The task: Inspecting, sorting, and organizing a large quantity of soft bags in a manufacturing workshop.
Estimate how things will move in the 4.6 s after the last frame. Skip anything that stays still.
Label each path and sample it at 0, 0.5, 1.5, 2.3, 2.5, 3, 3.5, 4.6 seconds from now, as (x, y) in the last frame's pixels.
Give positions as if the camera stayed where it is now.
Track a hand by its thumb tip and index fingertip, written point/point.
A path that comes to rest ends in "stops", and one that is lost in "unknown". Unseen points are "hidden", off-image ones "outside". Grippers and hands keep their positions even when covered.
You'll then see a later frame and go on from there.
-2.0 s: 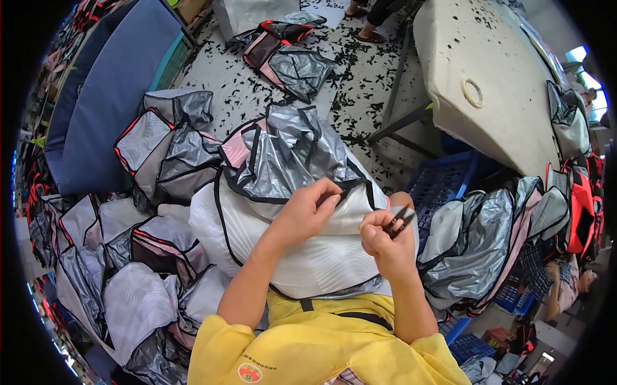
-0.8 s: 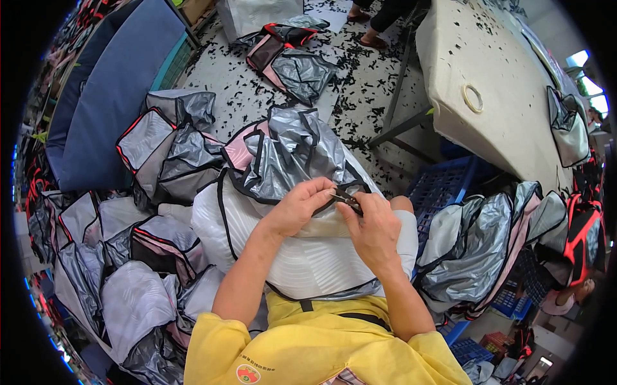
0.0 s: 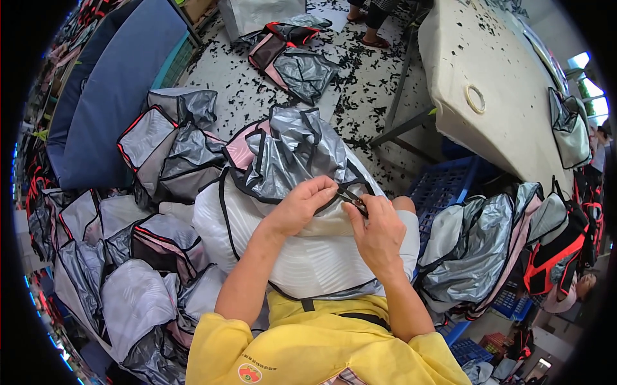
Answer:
small black thread snips: (353, 200) (352, 199) (383, 199) (359, 196) (392, 180) (377, 170) (376, 169) (363, 200)
right hand: (348, 208)/(363, 204) (348, 207)/(361, 203) (369, 202)/(377, 194) (355, 204)/(362, 195) (380, 190)/(392, 178) (353, 174)/(359, 177) (353, 172)/(359, 179) (360, 204)/(369, 200)

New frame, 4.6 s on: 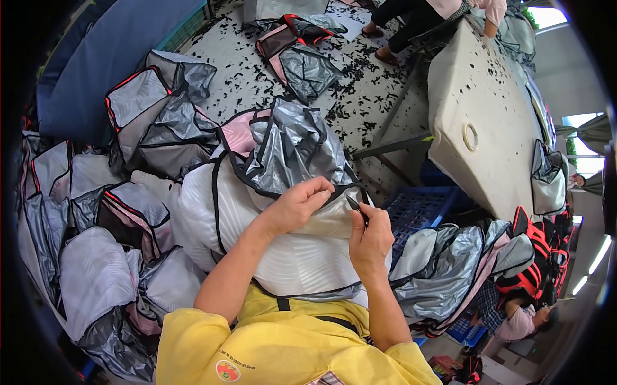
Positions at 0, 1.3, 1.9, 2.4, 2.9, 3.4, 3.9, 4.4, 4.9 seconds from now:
pink, white and silver soft bag with black trim: (283, 194) (283, 198) (280, 205) (303, 188) (296, 178) (291, 173) (297, 167) (285, 169) (272, 168)
small black thread snips: (357, 208) (489, 166) stops
left hand: (328, 195)/(333, 196) (350, 194)/(342, 193) (347, 202)/(339, 187) (241, 153)/(212, 109) (186, 234)/(196, 214) (217, 210)/(205, 194) (228, 207)/(214, 195) (249, 222)/(231, 211) (248, 243)/(248, 234)
right hand: (353, 211)/(362, 209) (482, 164)/(486, 164) (369, 215)/(369, 204) (360, 138)/(367, 124) (359, 305)/(353, 303) (390, 246)/(390, 234) (365, 241)/(365, 233) (375, 247)/(394, 231) (270, 204)/(269, 172)

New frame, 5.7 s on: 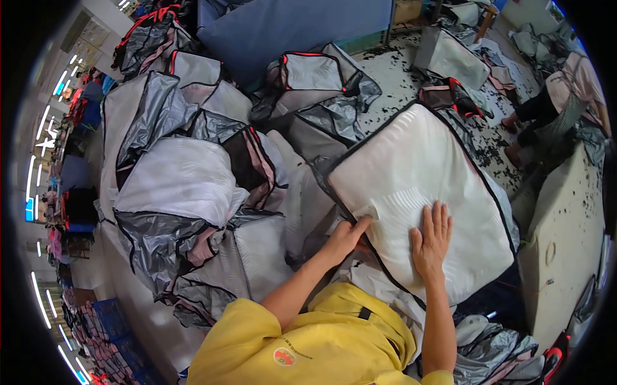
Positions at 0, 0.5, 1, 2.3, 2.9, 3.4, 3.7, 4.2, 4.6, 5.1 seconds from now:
pink, white and silver soft bag with black trim: (424, 197) (487, 198) (466, 217) (445, 250) (445, 254) (443, 252) (441, 251) (441, 253) (439, 252) (440, 245)
left hand: (369, 220)/(370, 227) (534, 233)/(517, 233) (536, 278)/(511, 279) (368, 246)/(363, 238) (355, 238)/(347, 221) (355, 238)/(354, 237) (350, 236)/(352, 236) (346, 242)/(351, 236) (338, 240)/(343, 233) (338, 236)/(345, 228)
right hand: (419, 229)/(430, 207) (505, 267)/(509, 247) (501, 361)/(516, 335) (379, 240)/(378, 230) (368, 240)/(377, 236) (375, 245)/(373, 234) (376, 238)/(376, 232) (372, 234)/(376, 231) (368, 233)/(375, 231) (369, 228)/(375, 226)

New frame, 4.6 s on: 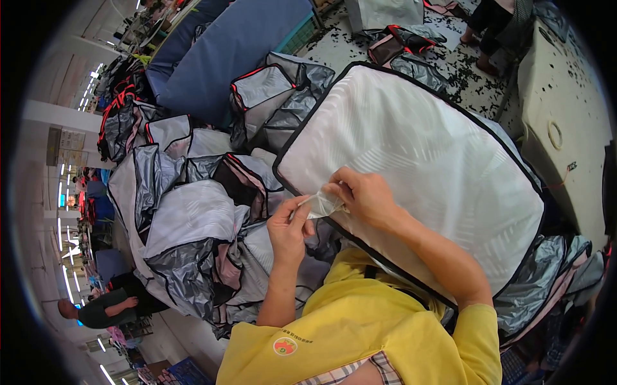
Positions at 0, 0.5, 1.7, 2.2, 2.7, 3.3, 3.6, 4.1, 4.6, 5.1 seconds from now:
pink, white and silver soft bag with black trim: (411, 179) (407, 172) (422, 191) (431, 186) (451, 155) (389, 160) (404, 171) (409, 163) (425, 170) (420, 171)
left hand: (307, 206)/(309, 198) (306, 202)/(311, 193) (301, 170)/(292, 168) (277, 129)/(272, 129) (231, 75)/(242, 74) (284, 203)/(281, 191) (295, 218)/(300, 200) (376, 243)/(384, 225) (380, 247)/(392, 229) (377, 214)/(360, 210)
right hand: (329, 188)/(337, 185) (328, 184)/(336, 181) (524, 174)/(523, 172) (537, 194)/(529, 201) (576, 190)/(568, 189) (484, 211)/(479, 208) (482, 238)/(483, 233) (466, 247)/(471, 246) (461, 230)/(467, 222) (433, 285)/(434, 279)

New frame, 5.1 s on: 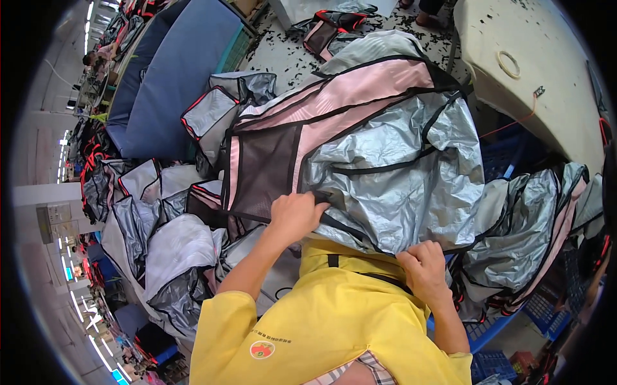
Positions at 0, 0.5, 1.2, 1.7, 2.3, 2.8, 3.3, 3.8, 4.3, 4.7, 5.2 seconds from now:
pink, white and silver soft bag with black trim: (355, 149) (350, 148) (371, 152) (370, 147) (377, 142) (372, 145) (356, 148) (336, 152) (341, 153) (362, 160) (330, 93)
left hand: (325, 205)/(310, 206) (325, 188)/(314, 194) (285, 192)/(280, 174) (344, 201)/(348, 183) (324, 206)/(332, 189) (348, 221)/(360, 212) (338, 220)/(351, 210) (354, 223)/(365, 211) (350, 223)/(361, 212) (317, 186)/(316, 167) (221, 120)/(215, 117)
right hand: (405, 263)/(402, 257) (404, 262)/(399, 255) (397, 273)/(393, 267) (449, 165)/(446, 147) (492, 174)/(487, 164) unknown

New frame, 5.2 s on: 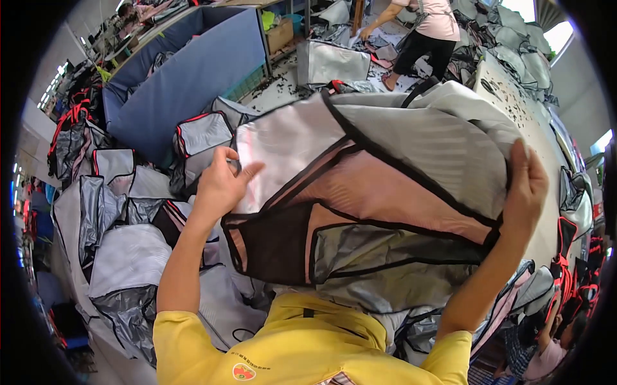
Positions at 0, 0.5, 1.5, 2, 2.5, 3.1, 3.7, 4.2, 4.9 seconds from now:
pink, white and silver soft bag with black trim: (371, 197) (321, 201) (339, 230) (339, 239) (346, 253) (341, 258) (349, 249) (336, 238) (327, 228)
left hand: (246, 164)/(237, 157) (218, 226)/(219, 214) (329, 292)/(337, 285) (335, 293)/(339, 287) (327, 265)/(329, 258) (325, 268)/(317, 260) (310, 257)/(313, 266) (300, 278)/(299, 286) (331, 325)/(331, 321)
right hand: (519, 143)/(503, 148) (429, 250)/(424, 242) (364, 273)/(354, 260) (380, 284)/(389, 258) (345, 337)/(349, 320) (338, 347)/(333, 344) (367, 331)/(378, 326) (390, 305)/(392, 299) (398, 249)/(414, 237)

